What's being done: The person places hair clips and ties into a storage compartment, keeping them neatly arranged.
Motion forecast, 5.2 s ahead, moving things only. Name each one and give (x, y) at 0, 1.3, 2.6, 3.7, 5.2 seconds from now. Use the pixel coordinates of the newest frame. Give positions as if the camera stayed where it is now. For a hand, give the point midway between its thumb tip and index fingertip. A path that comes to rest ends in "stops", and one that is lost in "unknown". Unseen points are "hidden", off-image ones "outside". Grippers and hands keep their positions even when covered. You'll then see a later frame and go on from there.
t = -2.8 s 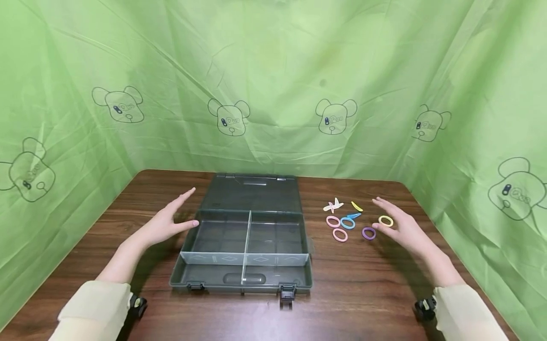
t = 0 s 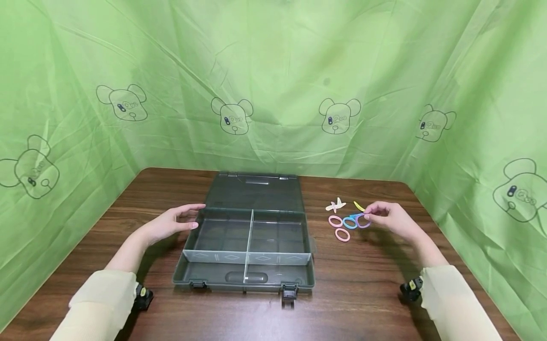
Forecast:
purple hair tie: (363, 221) (308, 204) (264, 223) (259, 238) (259, 242)
right hand: (366, 217) (312, 199) (267, 223) (262, 239) (312, 222)

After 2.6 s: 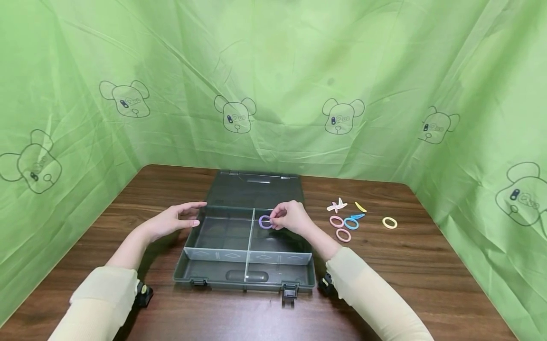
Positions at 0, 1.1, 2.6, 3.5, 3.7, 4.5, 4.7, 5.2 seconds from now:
purple hair tie: (266, 222) (260, 238) stops
right hand: (268, 222) (264, 238) (314, 222) (353, 235) (354, 235) (352, 240) stops

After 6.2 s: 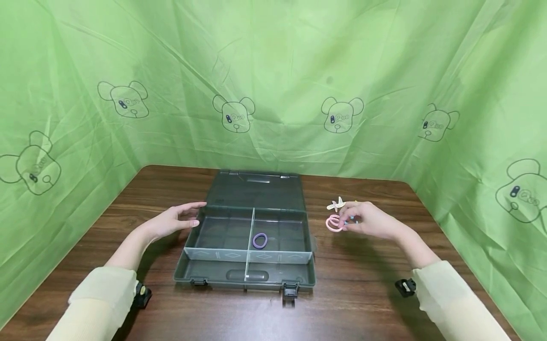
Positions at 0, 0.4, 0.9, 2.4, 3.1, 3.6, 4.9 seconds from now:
pink hair tie: (335, 224) (323, 218) (305, 216) (274, 240) (274, 243) stops
right hand: (342, 230) (330, 223) (312, 221) (278, 242) (279, 246) (280, 245) (319, 221)

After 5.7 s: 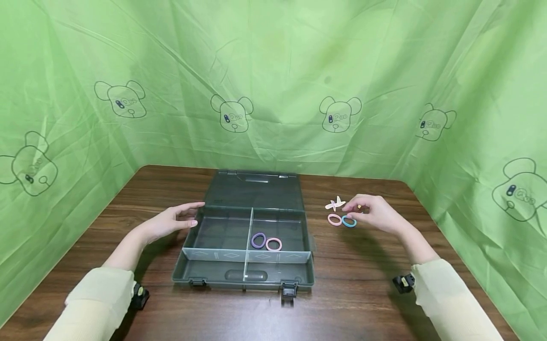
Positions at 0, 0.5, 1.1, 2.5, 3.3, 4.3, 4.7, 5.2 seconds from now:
blue hair tie: (349, 221) (349, 221) (349, 221) (351, 224) (348, 221) (329, 218) (315, 223) (297, 230)
right hand: (347, 215) (349, 215) (349, 218) (349, 220) (347, 216) (328, 214) (314, 217) (296, 225)

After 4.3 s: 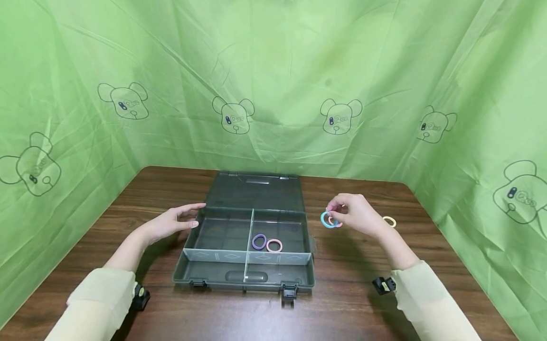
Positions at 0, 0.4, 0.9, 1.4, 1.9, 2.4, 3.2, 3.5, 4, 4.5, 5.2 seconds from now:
blue hair tie: (329, 220) (316, 224) (298, 231) (293, 238) (293, 244) stops
right hand: (329, 215) (315, 218) (296, 226) (291, 233) (289, 239) (289, 243) (289, 240) (294, 239) (317, 227) (341, 220) (376, 209)

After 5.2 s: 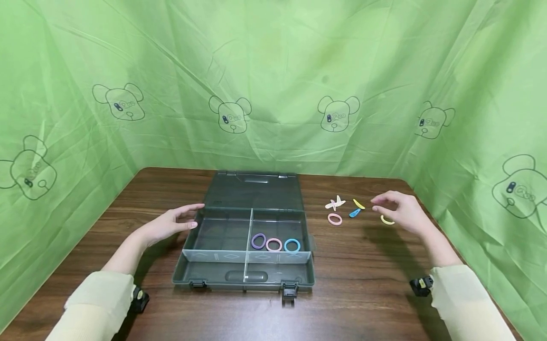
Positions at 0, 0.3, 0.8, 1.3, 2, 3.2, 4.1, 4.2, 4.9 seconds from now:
yellow hair tie: (388, 219) (388, 219) (388, 219) (387, 220) (388, 221) (377, 215) (360, 201) (357, 199) (334, 196)
right hand: (375, 206) (384, 206) (392, 210) (390, 215) (390, 218) (379, 212) (361, 197) (358, 195) (334, 191)

